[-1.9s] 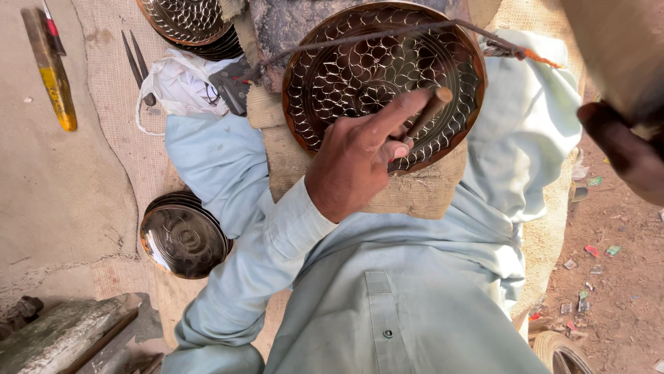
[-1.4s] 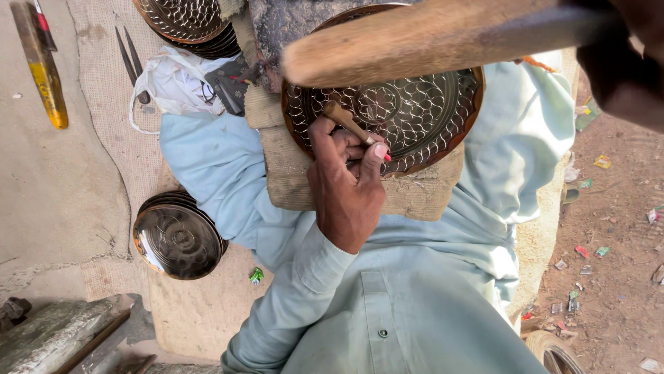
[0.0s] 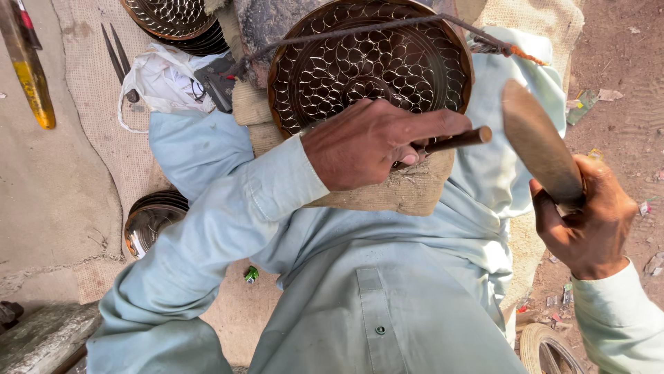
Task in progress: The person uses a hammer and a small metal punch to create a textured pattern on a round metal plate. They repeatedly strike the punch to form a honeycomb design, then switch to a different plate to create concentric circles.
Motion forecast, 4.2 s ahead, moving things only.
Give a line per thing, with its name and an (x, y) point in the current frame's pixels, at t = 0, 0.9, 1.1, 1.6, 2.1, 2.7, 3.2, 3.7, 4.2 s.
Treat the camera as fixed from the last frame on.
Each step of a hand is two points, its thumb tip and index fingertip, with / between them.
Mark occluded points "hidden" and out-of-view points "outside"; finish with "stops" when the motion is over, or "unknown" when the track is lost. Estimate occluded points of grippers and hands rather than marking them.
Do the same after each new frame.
wooden mallet stick: (545, 148) (564, 66) (533, 59) (498, 133) (513, 163) (540, 163) (543, 21) (567, 41) (608, 76)
small metal punch: (454, 141) (412, 110) (300, 105) (221, 118) (5, 166) (66, 149) (112, 243) (31, 239) (303, 115)
honeycomb-patterned metal plate: (370, 83) (370, 83) (373, 91) (344, 83) (177, 139) outside stops
metal plate with engraved circles: (154, 229) (154, 229) (154, 229) (154, 229) (154, 229) (154, 229) (164, 246) (112, 223) (428, 148)
dark cord with orange end: (399, 24) (399, 24) (399, 24) (399, 24) (399, 24) (399, 24) (399, 24) (399, 24) outside
left hand: (421, 153)/(480, 118) (398, 142)/(415, 87) (338, 133)/(303, 90) (272, 135)/(242, 134) (91, 157)/(51, 166) (112, 147)/(84, 145) (144, 240)/(129, 249) (97, 219)/(72, 225) (350, 139)/(324, 140)
right hand: (538, 182)/(566, 167) (576, 116)/(593, 81) (545, 126)/(574, 97) (462, 182)/(473, 166) (471, 201)/(482, 182) (493, 197)/(504, 178) (522, 96)/(527, 63) (497, 41)/outside (451, 98)/(424, 28)

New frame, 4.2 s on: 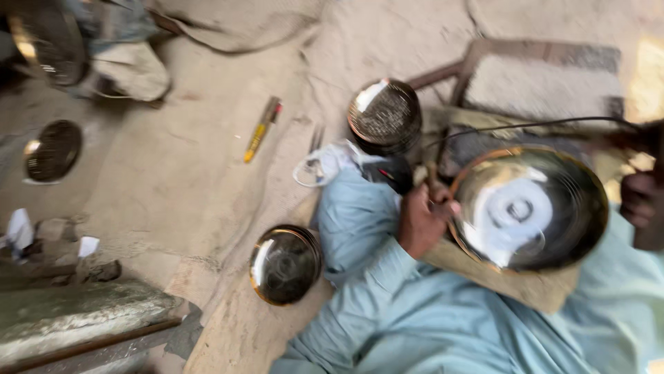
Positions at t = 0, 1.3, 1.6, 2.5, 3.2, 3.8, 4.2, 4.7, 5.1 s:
wooden mallet stick: (654, 182) outside (647, 238) outside outside outside (577, 174) (585, 185) (590, 244)
small metal punch: (432, 182) (456, 106) (451, 107) (472, 99) (464, 105) (638, 327) (471, 189) (496, 164) (531, 210)
metal plate with engraved circles: (527, 210) (506, 189) (509, 188) (510, 190) (504, 189) (490, 186) stops
dark cord with orange end: (555, 123) (587, 186) (569, 168) (598, 141) (586, 157) (558, 160) (530, 158) stops
left hand: (461, 205)/(439, 204) (478, 139)/(468, 119) (473, 143)/(459, 124) (488, 143)/(475, 115) (480, 145)/(478, 121) outside/(648, 339) (498, 253)/(479, 209) (491, 200)/(498, 172) (500, 214)/(531, 204)
right hand: (544, 186)/(528, 146) (651, 230)/(662, 221) (624, 254)/(621, 251) outside (647, 176)/(657, 154) (634, 209)/(653, 188) (538, 223)/(578, 218) (565, 236)/(601, 213) (579, 281)/(613, 264)

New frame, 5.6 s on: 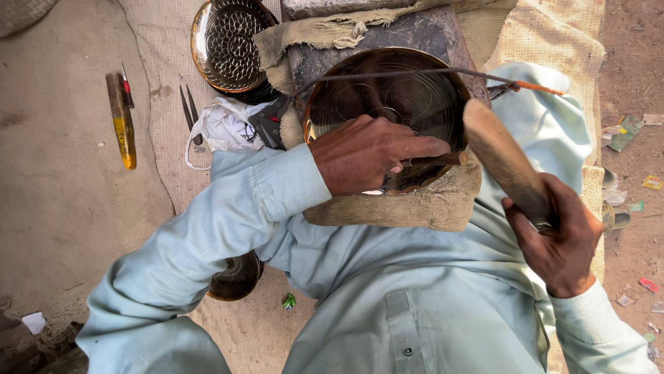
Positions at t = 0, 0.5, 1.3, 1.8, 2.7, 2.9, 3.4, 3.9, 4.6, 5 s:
wooden mallet stick: (508, 164) (558, 113) (383, 103) (365, 101) (364, 85) (356, 74) (399, 94) (370, 107) (520, 66) (506, 65)
small metal punch: (436, 160) (419, 139) (343, 153) (338, 153) (353, 145) (353, 145) (347, 150) (353, 157) (357, 145) (352, 145)
left hand: (399, 166)/(446, 146) (398, 160)/(425, 120) (366, 158)/(331, 139) (365, 159)/(328, 143) (370, 162)/(345, 132) (370, 165)/(345, 134) (375, 159)/(342, 140) (375, 159)/(352, 153) (378, 162)/(355, 129) (377, 161)/(354, 130)
right hand: (507, 204)/(540, 182) (532, 157)/(554, 126) (486, 92)/(442, 42) (473, 82)/(425, 32) (482, 82)/(443, 33) (478, 84)/(446, 30) (492, 84)/(470, 39) (465, 73)/(436, 29) (543, 116)/(550, 79) (523, 126)/(545, 81)

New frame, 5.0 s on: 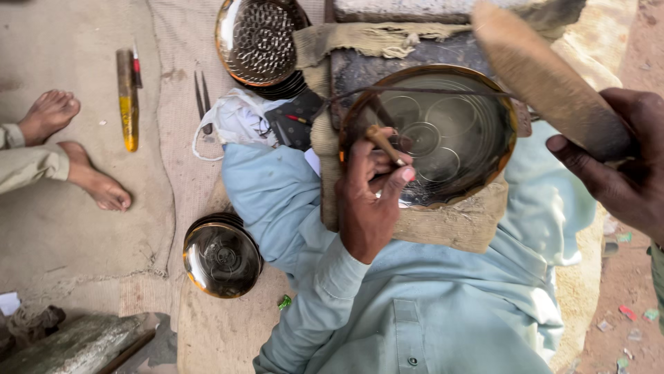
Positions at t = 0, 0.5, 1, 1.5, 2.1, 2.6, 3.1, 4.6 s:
wooden mallet stick: (555, 83) (448, 110) (465, 107) (542, 181) (602, 158) (528, 150) (556, 165) (428, 117)
small metal punch: (386, 146) (404, 153) (426, 148) (473, 171) (484, 163) (459, 155) (476, 170) (391, 156)
left hand: (411, 166)/(389, 131) (418, 166)/(397, 135) (426, 165)/(422, 122) (436, 180)/(490, 150) (434, 173)/(496, 142) (430, 170)/(478, 128) (432, 174)/(491, 150) (411, 157)/(386, 148)
right hand: (562, 148)/(594, 105) (548, 136)/(544, 75) (559, 147)/(558, 98) (547, 215)/(581, 205) (547, 200)/(586, 189) (552, 190)/(581, 174) (548, 210)/(587, 194) (557, 115)/(537, 70)

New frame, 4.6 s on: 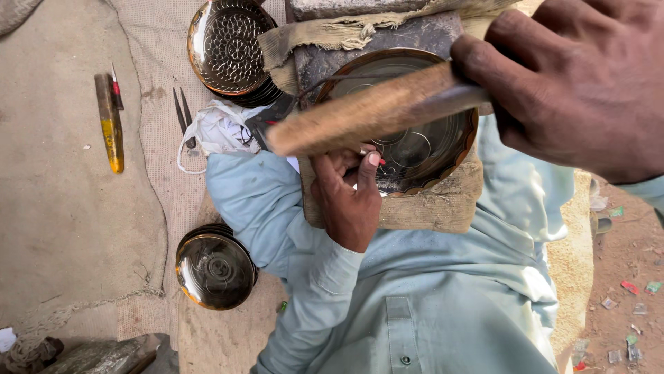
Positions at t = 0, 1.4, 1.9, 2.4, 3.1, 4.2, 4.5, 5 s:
wooden mallet stick: (382, 107) (485, 126) (535, 129) (497, 84) (421, 58) (514, 35) (532, 78) (529, 117)
small metal punch: (359, 151) (408, 134) (438, 125) (407, 120) (372, 112) (426, 113) (410, 113) (453, 135)
left hand: (377, 149)/(354, 144) (399, 152)/(425, 107) (410, 134)/(458, 99) (398, 124)/(444, 86) (387, 132)/(366, 93) (417, 134)/(422, 88) (398, 138)/(413, 85) (427, 154)/(471, 119)
right hand: (499, 89)/(469, 49) (537, 166)/(547, 139) (532, 171)/(564, 158) (548, 134)/(572, 96) (530, 94)/(532, 31) (505, 91)/(519, 49) (557, 131)/(588, 92) (516, 105)/(552, 71)

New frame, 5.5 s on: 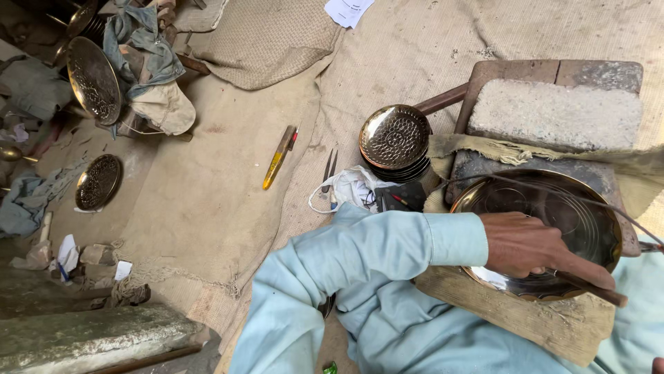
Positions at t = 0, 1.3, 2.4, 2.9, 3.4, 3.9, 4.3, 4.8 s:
wooden mallet stick: hidden (594, 214) (590, 192) (594, 201) (599, 212) (620, 233) (636, 216) outside
small metal punch: (589, 287) (526, 223) (515, 224) (521, 229) (526, 224) (522, 227) (521, 227) (574, 272)
left hand: (539, 256)/(618, 280) (516, 240)/(537, 203) (519, 247)/(514, 213) (525, 247)/(520, 209) (526, 249)/(523, 222) (520, 249)/(523, 207) (519, 248)/(527, 209) (532, 269)/(605, 261)

